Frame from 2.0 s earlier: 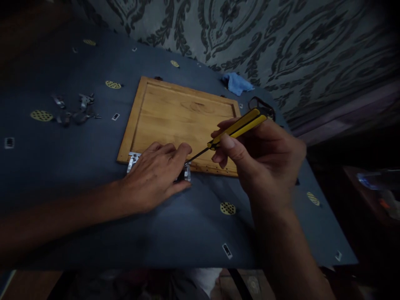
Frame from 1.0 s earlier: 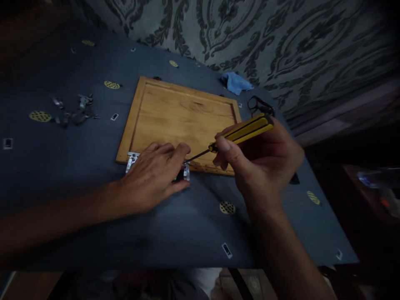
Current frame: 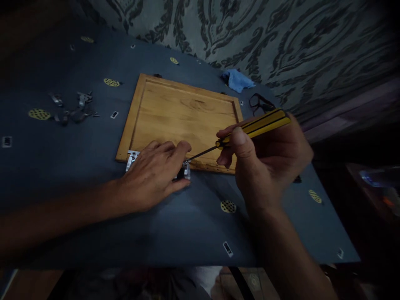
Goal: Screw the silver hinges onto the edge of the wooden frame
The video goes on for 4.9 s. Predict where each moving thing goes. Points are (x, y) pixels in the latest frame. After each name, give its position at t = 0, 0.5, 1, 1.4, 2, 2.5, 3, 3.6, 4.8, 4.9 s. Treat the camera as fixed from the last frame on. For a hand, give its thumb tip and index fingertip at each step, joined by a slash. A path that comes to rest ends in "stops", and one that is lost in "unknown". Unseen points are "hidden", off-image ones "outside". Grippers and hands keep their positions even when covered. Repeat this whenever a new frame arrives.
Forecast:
yellow and black screwdriver: (242, 133) (233, 134) (233, 133) (252, 133) (236, 135) (235, 139) (242, 137) (237, 137) (246, 136) (242, 137)
right hand: (225, 129)/(238, 135) (228, 133)/(224, 120) (224, 135)/(228, 118) (244, 125)/(245, 130) (223, 133)/(228, 131) (223, 138)/(231, 129) (229, 136)/(234, 134) (220, 134)/(228, 139) (248, 125)/(232, 133) (242, 126)/(229, 134)

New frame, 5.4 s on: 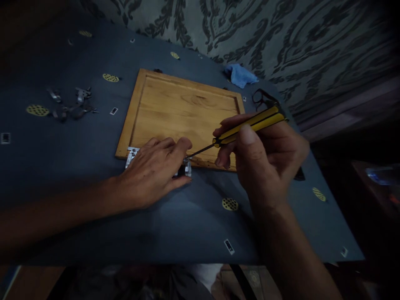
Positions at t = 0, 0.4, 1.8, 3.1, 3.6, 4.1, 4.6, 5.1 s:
yellow and black screwdriver: (238, 132) (237, 132) (235, 130) (248, 128) (239, 132) (237, 134) (236, 137) (252, 131)
right hand: (235, 128)/(226, 124) (222, 131)/(224, 124) (222, 131)/(223, 125) (238, 124)/(238, 125) (224, 130)/(227, 129) (223, 136)/(223, 125) (218, 138)/(223, 129) (233, 129)/(241, 134)

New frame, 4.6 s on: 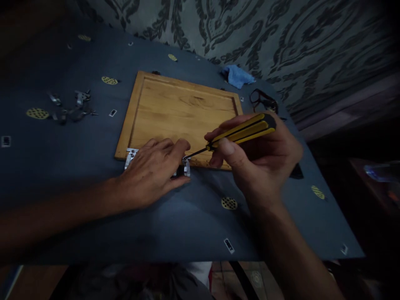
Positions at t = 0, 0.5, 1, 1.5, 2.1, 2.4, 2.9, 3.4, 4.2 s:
yellow and black screwdriver: (231, 137) (246, 130) (233, 132) (229, 134) (237, 134) (236, 131) (231, 132) (231, 136) (237, 134)
right hand: (213, 138)/(219, 129) (228, 129)/(237, 134) (216, 130)/(225, 138) (210, 137)/(218, 134) (217, 134)/(239, 136) (218, 129)/(239, 136) (212, 136)/(224, 124) (213, 138)/(225, 132) (226, 127)/(236, 134)

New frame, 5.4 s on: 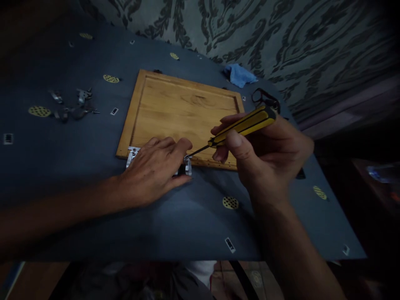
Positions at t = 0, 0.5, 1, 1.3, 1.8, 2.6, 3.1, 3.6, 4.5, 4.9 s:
yellow and black screwdriver: (232, 132) (245, 135) (236, 136) (229, 133) (229, 133) (249, 126) (248, 128) (286, 128) (252, 131) (242, 136)
right hand: (222, 131)/(222, 123) (235, 131)/(249, 139) (223, 133)/(233, 141) (219, 134)/(217, 125) (220, 135)/(219, 122) (244, 129)/(223, 128) (239, 127)/(236, 121) (259, 120)/(261, 124) (229, 131)/(247, 138) (226, 141)/(232, 138)

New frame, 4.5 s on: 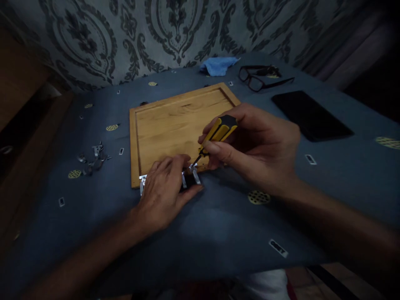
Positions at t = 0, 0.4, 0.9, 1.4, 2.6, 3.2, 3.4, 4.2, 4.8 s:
yellow and black screwdriver: (214, 138) (209, 145) (212, 137) (211, 139) (212, 138) (209, 142) (212, 140) (215, 138) (210, 141)
right hand: (192, 148)/(217, 143) (197, 155)/(203, 149) (191, 146)/(205, 136) (185, 150)/(220, 149) (193, 140)/(209, 143) (184, 154)/(214, 152) (193, 144)/(218, 150) (196, 141)/(220, 150) (188, 155)/(197, 150)

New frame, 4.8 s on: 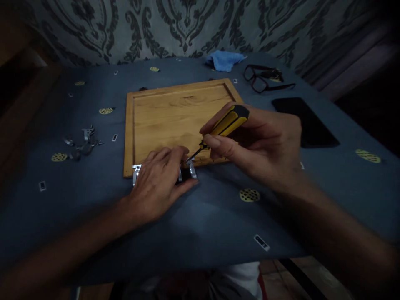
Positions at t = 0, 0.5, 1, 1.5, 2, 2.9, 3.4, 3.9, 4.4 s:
yellow and black screwdriver: (219, 130) (220, 130) (246, 122) (224, 128) (221, 130) (230, 126) (223, 129) (217, 133) (241, 118)
right hand: (193, 144)/(202, 140) (191, 138)/(210, 147) (220, 124)/(220, 135) (204, 129)/(218, 143) (202, 132)/(214, 145) (211, 126)/(217, 139) (207, 131)/(208, 137) (200, 136)/(204, 143) (227, 117)/(218, 125)

